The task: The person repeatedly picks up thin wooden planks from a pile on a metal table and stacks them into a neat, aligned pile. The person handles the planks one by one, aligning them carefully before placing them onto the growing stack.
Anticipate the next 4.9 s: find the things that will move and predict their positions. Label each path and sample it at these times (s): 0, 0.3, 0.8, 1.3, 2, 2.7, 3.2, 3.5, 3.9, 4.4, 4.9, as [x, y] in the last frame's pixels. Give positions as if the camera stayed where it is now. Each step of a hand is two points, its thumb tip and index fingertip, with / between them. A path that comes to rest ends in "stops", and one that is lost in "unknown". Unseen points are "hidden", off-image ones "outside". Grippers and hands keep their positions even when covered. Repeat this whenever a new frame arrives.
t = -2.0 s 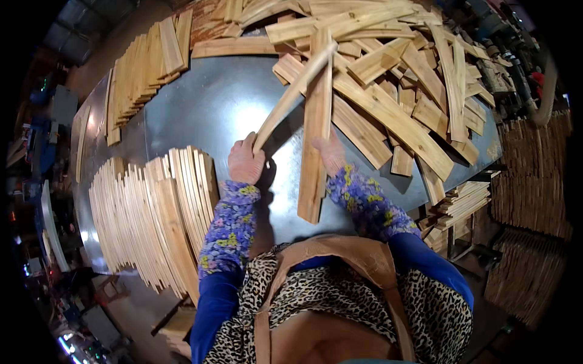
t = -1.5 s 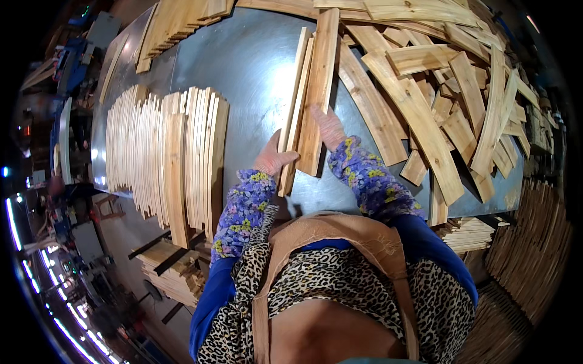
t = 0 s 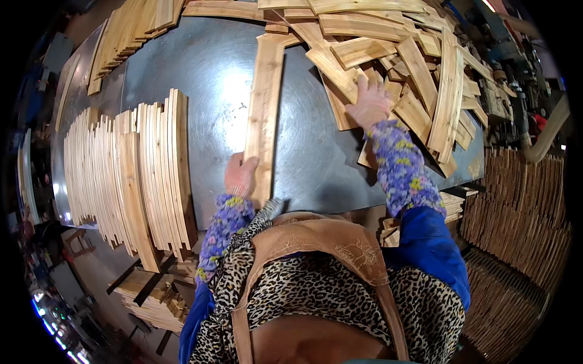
pair of thin wooden planks: [258, 120] [178, 155] [199, 151] [190, 148] [190, 148] [190, 148] hidden hidden hidden hidden hidden
knotty wooden plank: [266, 118] [187, 153] [215, 150] [197, 148] [197, 148] [197, 148] hidden hidden hidden hidden hidden
long wide wooden plank: [357, 98] [317, 93] [272, 141] [204, 149] [204, 149] [204, 149] [204, 149] hidden hidden hidden hidden
pale wooden plank: [445, 93] [445, 93] [445, 93] [445, 93] [438, 78] [401, 99] [315, 98] [203, 154] [195, 148] [195, 148] hidden
pale wooden plank: [455, 102] [455, 102] [455, 102] [455, 102] [460, 94] [440, 114] [327, 97] [215, 152] [202, 145] [202, 145] hidden
brownish wooden plank: [419, 75] [419, 75] [419, 75] [419, 75] [419, 75] [419, 75] [419, 75] [411, 95] [394, 123] [210, 125] [213, 139]
light wooden plank: hidden hidden hidden hidden hidden [216, 52] [216, 52] [216, 52] [216, 52] [216, 52] [205, 36]
left hand: [253, 160]/[249, 158] [198, 200]/[183, 189] [225, 170]/[219, 166] [204, 202]/[186, 187] [399, 126]/[389, 114] [391, 122]/[384, 123] [309, 138]/[293, 130] [207, 199]/[189, 192] [211, 205]/[190, 192] [234, 195]/[206, 180] [231, 201]/[213, 183]
right hand: [344, 107]/[357, 78] [324, 115]/[335, 90] [263, 106]/[271, 107] [284, 133]/[291, 109] [432, 130]/[441, 120] [428, 133]/[422, 125] [426, 150]/[427, 135] [421, 116]/[430, 95] [396, 136]/[402, 121] [215, 159]/[225, 142] [243, 31]/[239, 23]

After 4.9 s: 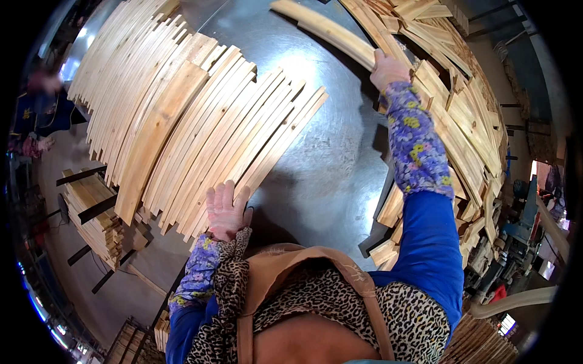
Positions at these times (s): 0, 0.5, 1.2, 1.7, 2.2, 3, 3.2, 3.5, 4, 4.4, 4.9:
light wooden plank: [335, 34] [448, 89] [301, 138] [292, 146] [277, 139] [277, 139] [277, 139] [277, 139] hidden hidden hidden
tan wooden plank: hidden [482, 66] [368, 143] [327, 148] [286, 135] [286, 135] [286, 135] [286, 135] hidden hidden hidden
small bunch of wooden planks: hidden hidden hidden [433, 145] [433, 145] [335, 171] [324, 177] [304, 175] [280, 143] stops
golden wooden plank: hidden hidden hidden [449, 143] [449, 143] [364, 173] [354, 178] [330, 183] [289, 149] stops
long pale wooden plank: hidden hidden hidden hidden [477, 150] [477, 150] [477, 150] [477, 150] [477, 150] [373, 146] [341, 171]
orange-toned wooden plank: hidden hidden hidden hidden hidden hidden hidden hidden [488, 249] [488, 249] [468, 212]
left hand: [249, 213]/[246, 188] [253, 210]/[245, 183] [271, 209]/[260, 198] [270, 224]/[256, 198] [274, 216]/[274, 195] [327, 222]/[331, 210] [317, 224]/[324, 211] [292, 233]/[285, 206] [286, 232]/[287, 214] [354, 198]/[351, 196] [300, 211]/[285, 195]
right hand: [376, 70]/[378, 58] [470, 62]/[464, 45] [371, 154]/[371, 139] [316, 194]/[318, 182] [389, 146]/[379, 136] [347, 199]/[361, 189] [353, 200]/[359, 189] [311, 207]/[321, 198] [409, 191]/[428, 180] [414, 198]/[423, 183] [454, 184]/[454, 198]

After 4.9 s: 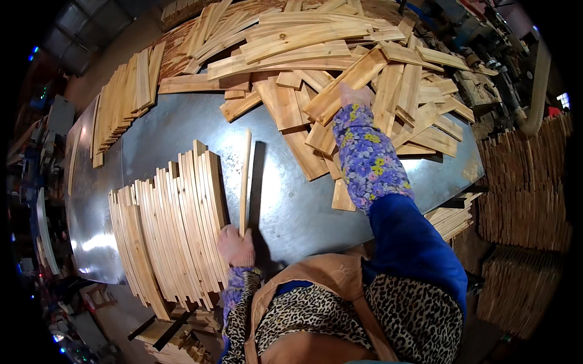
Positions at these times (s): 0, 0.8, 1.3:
long pale wooden plank: [245, 182] [230, 254] [230, 254]
orange-toned wooden plank: [346, 85] [331, 158] [288, 157]
left hand: [247, 232]/[230, 231] [248, 180]/[237, 146] [279, 203]/[276, 198]
right hand: [336, 84]/[361, 89] [352, 173]/[355, 162] [323, 124]/[325, 104]

